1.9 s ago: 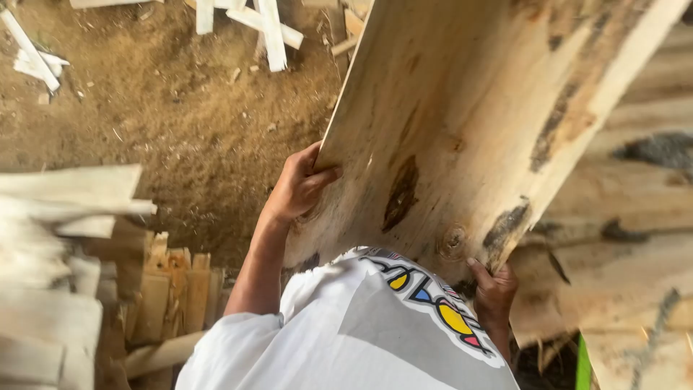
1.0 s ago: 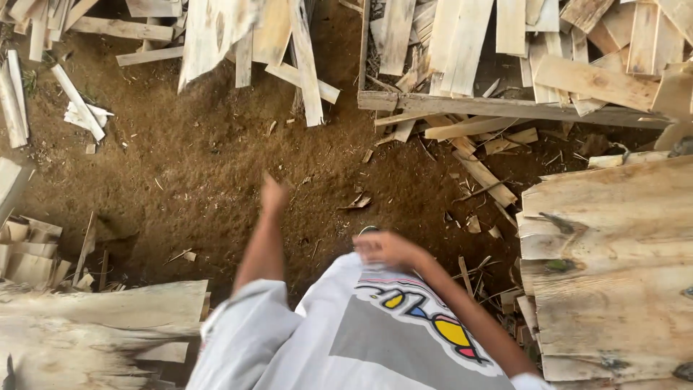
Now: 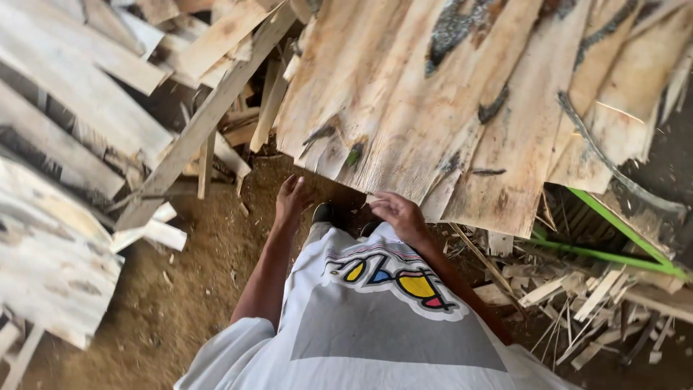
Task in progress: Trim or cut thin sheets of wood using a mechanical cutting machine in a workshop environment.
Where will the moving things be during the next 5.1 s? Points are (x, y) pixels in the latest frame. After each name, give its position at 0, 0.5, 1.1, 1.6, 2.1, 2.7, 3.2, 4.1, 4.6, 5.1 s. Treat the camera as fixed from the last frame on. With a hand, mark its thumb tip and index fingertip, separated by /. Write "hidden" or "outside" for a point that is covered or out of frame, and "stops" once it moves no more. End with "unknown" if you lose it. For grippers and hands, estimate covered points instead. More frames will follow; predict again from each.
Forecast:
bunch of long narrow veneer strips: (309, 43) (309, 43) (309, 43) outside outside (336, 54) (308, 95) (333, 98) (305, 93) (330, 101)
left hand: (302, 180)/(297, 176) (295, 154)/(295, 161) (281, 123)/(269, 118) outside/(297, 2) (370, 114)/(357, 102) (350, 182)/(347, 166) (352, 175)/(353, 176) (336, 176)/(347, 181) (372, 165)/(357, 150) (362, 164)/(374, 168)
right hand: (378, 208)/(375, 194) (414, 197)/(435, 181) (427, 186)/(450, 177) (424, 185)/(428, 175) (417, 140)/(411, 131) (362, 166)/(365, 148) (346, 187)/(358, 168) (379, 201)/(376, 194) (348, 200)/(352, 186) (384, 178)/(383, 173)

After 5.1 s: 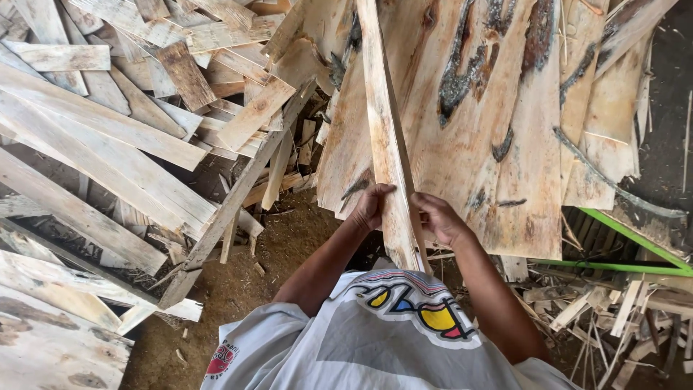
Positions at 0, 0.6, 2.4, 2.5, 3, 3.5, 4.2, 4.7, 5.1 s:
bunch of long narrow veneer strips: (386, 125) (434, 144) (476, 138) (474, 138) (494, 106) (647, 180) outside outside outside
left hand: (393, 186)/(404, 189) (439, 209)/(428, 215) unknown
right hand: (418, 195)/(413, 192) (463, 226)/(487, 207) (537, 234)/(545, 230) (534, 234)/(542, 230) (537, 265)/(546, 256) (593, 294)/(594, 295) (669, 297)/(672, 297) (656, 320)/(642, 314) (686, 321)/(692, 320)

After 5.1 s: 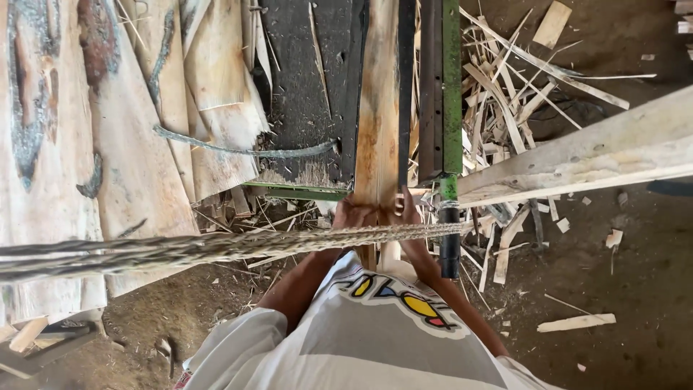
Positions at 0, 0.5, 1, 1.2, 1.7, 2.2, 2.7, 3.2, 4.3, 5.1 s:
bunch of long narrow veneer strips: (378, 114) (377, 122) (377, 119) (374, 117) (376, 128) (327, 107) (323, 144) (346, 120) (341, 124) (339, 140)
left hand: (373, 208)/(372, 201) (373, 210)/(356, 186) (358, 189)/(362, 198) (361, 190)/(372, 202) (357, 163)/(350, 162) (313, 119)/(314, 121) (284, 219)/(286, 220) (323, 130)/(325, 127) (320, 122)/(330, 134) (286, 256)/(285, 256)
right hand: (382, 205)/(403, 189) (382, 203)/(378, 206) (382, 196)/(369, 200) (382, 200)/(372, 207) (386, 210)/(380, 215) (360, 162)/(369, 149) (338, 96)/(356, 84) (337, 136)/(347, 143) (353, 141)/(345, 141) (362, 101)/(368, 104)

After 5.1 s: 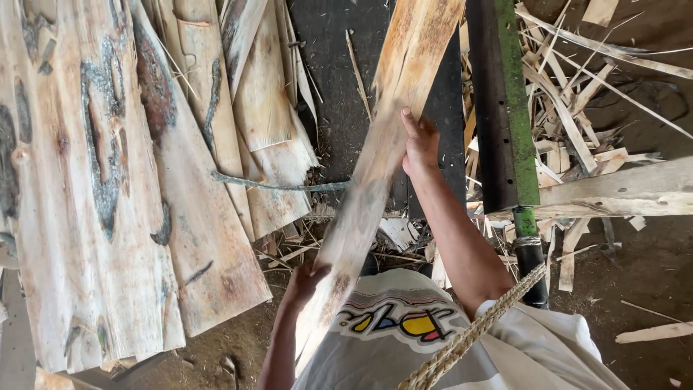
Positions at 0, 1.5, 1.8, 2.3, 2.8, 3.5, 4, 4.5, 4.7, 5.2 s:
bunch of long narrow veneer strips: (381, 152) (431, 146) (445, 152) (442, 145) (442, 141) (453, 135) (453, 131) (448, 133) (432, 133) (409, 135)
green cutter blade lever with black handle: (505, 119) (505, 119) (505, 119) (505, 119) (495, 165) (500, 159) (507, 153) (489, 157) (496, 159) (488, 160)
left hand: (333, 267)/(331, 266) (423, 242)/(421, 235) (438, 239)/(433, 234) (427, 232)/(419, 219) (423, 223)/(418, 195) (439, 211)/(430, 182) (442, 209)/(432, 178) (430, 197)/(426, 172) (407, 191)/(404, 163) (436, 192)/(409, 175)
right hand: (404, 113)/(410, 115) (438, 231)/(439, 228) (449, 223)/(448, 220) (479, 233)/(476, 219) (501, 286)/(504, 240) (487, 272)/(501, 239) (494, 270)/(512, 239) (465, 267)/(478, 250) (477, 270)/(489, 250) (480, 271)/(485, 258)

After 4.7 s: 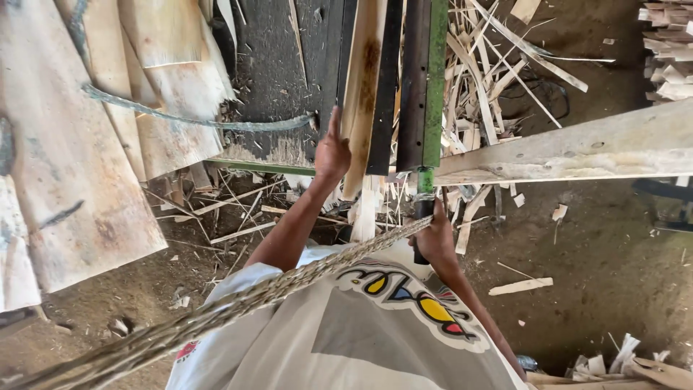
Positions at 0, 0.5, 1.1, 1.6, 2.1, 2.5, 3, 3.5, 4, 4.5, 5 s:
bunch of long narrow veneer strips: (365, 76) (340, 78) (365, 96) (360, 101) (370, 109) (381, 116) (382, 113) (389, 120) (382, 114) (391, 94) (384, 95)
green cutter blade lever with black handle: (428, 92) (419, 91) (419, 89) (442, 87) (438, 97) (442, 102) (425, 106) (440, 109) (422, 108) (433, 105) (437, 102)
left hand: (341, 142)/(336, 110) (371, 142)/(343, 125) (366, 184)/(360, 174) (354, 212)/(337, 185) (364, 205)/(348, 182) (377, 213)/(365, 192) (379, 210)/(370, 192) (381, 209)/(368, 191) (373, 206)/(361, 192) (383, 133)/(371, 123) (371, 130)/(362, 122)
right hand: (412, 219)/(423, 198) (415, 219)/(419, 206) (417, 215)/(419, 198) (441, 221)/(442, 201) (436, 221)/(439, 203) (434, 228)/(442, 202) (414, 226)/(424, 203) (423, 234)/(438, 208) (407, 229)/(420, 214) (414, 225)/(431, 200) (423, 221)/(434, 206)

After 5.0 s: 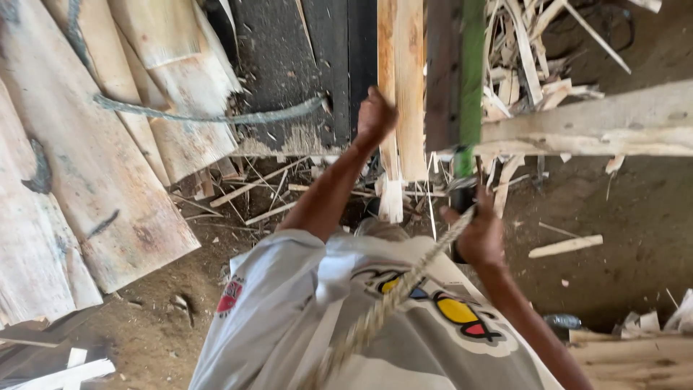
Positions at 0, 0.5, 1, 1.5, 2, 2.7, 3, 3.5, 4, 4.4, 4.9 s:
bunch of long narrow veneer strips: (402, 65) (395, 62) (373, 79) (306, 94) (262, 144) (184, 150) (177, 143) (209, 93) (238, 65) (222, 69) (175, 80)
green cutter blade lever with black handle: (460, 78) (455, 83) (436, 97) (436, 97) (436, 97) (436, 97) (436, 97) (436, 97) (486, 107) (445, 95) (423, 89)
left hand: (389, 105)/(378, 96) (389, 106)/(377, 98) (370, 161)/(367, 156) (302, 178)/(293, 155) (206, 272)/(200, 251) (121, 181)/(135, 189) (174, 145)/(179, 146) (233, 84)/(228, 85) (235, 54)/(227, 56) (237, 53)/(220, 51) (180, 44)/(161, 42)
right hand: (444, 206)/(457, 190) (432, 204)/(443, 196) (404, 207)/(396, 200) (309, 219)/(313, 216) (260, 133)/(265, 132) (314, 106)/(307, 113) (303, 105)/(295, 105) (461, 187)/(436, 186) (478, 247)/(490, 237) (426, 213)/(436, 198) (427, 229)/(430, 215)

